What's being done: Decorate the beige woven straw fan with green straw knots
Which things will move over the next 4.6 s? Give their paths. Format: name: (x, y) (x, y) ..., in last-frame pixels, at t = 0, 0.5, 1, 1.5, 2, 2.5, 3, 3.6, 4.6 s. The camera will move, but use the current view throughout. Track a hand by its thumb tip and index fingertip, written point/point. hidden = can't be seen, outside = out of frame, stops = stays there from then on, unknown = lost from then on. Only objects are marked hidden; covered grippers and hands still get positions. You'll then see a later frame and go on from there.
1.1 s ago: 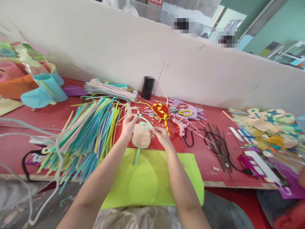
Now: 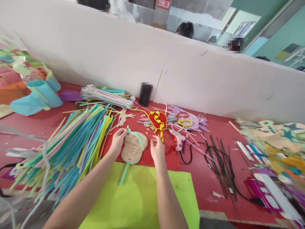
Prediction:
green straw knot: (130, 132) (131, 132) (133, 133) (135, 144) (136, 151) (137, 153) (136, 152) (137, 150) (138, 146)
left hand: (127, 130)/(128, 133) (130, 131)/(129, 134) (132, 132)/(132, 134) (134, 142)/(133, 145) (135, 146)/(135, 150) (136, 150)/(135, 154) (135, 151)/(135, 154) (137, 149)/(137, 150) (136, 146)/(136, 147)
right hand: (152, 140)/(152, 136) (147, 142)/(148, 135) (146, 140)/(145, 137) (148, 148)/(143, 147) (138, 155)/(137, 157) (143, 154)/(142, 154) (138, 150)/(139, 151) (141, 148)/(140, 150) (142, 148)/(142, 151)

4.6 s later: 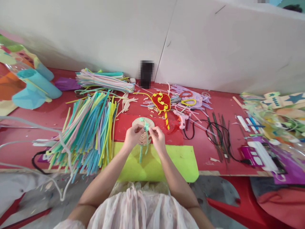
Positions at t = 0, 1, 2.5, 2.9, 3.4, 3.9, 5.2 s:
left hand: (145, 129)/(145, 129) (147, 131)/(145, 130) (147, 132)/(148, 133) (146, 131)/(146, 133) (146, 130)/(144, 131) (148, 130)/(147, 131) (148, 131)/(148, 135)
right hand: (151, 130)/(150, 133) (150, 130)/(149, 130) (151, 132)/(151, 131) (172, 124)/(170, 123) (190, 123)/(189, 123) (149, 129)/(149, 129) (151, 132)/(150, 133)

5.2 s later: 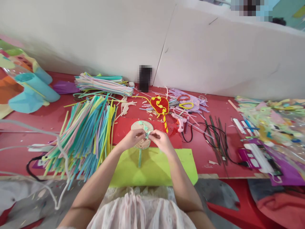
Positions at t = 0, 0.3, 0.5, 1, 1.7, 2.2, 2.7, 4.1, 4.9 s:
green straw knot: (147, 135) (147, 135) (145, 133) (145, 132) (146, 133) (146, 131) (146, 131) (145, 131) (140, 120)
scissors with yellow and red handles: (184, 104) (184, 104) (184, 104) (184, 104) (184, 104) (184, 104) (184, 104) (204, 105) (177, 127)
left hand: (147, 135)/(147, 138) (145, 135)/(145, 139) (143, 132)/(143, 136) (142, 133)/(142, 136) (142, 133)/(143, 136) (142, 132)/(143, 136) (142, 132)/(143, 135) (142, 131)/(142, 135) (137, 119)/(138, 125)
right hand: (149, 136)/(149, 136) (149, 136)/(148, 136) (164, 128)/(162, 128) (181, 102)/(179, 100) (162, 94)/(164, 90) (141, 88)/(145, 85) (145, 86)/(147, 84) (200, 104)/(208, 97) unknown

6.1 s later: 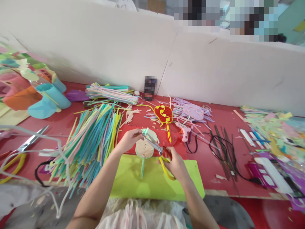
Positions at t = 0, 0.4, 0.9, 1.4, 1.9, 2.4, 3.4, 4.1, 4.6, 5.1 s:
scissors with yellow and red handles: (162, 153) (162, 152) (163, 151) (162, 151) (161, 152) (160, 154) (174, 143) (188, 120) stops
right hand: (159, 161)/(165, 149) (161, 160)/(166, 148) (163, 157)/(167, 150) (161, 159)/(166, 150) (159, 160)/(166, 152) (160, 159)/(165, 156) (172, 148)/(177, 145) (170, 123)/(167, 121) (152, 136)/(150, 135) (153, 134)/(152, 135)

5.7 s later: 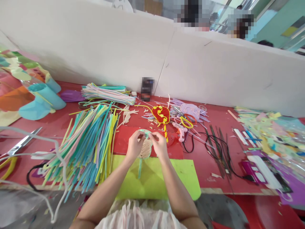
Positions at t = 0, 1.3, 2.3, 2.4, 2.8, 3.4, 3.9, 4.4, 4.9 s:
right hand: (150, 134)/(149, 136) (151, 133)/(151, 134) (164, 128)/(160, 125) (164, 126)/(161, 127) (153, 132)/(150, 131) (149, 133)/(148, 136) (150, 134)/(148, 136) stops

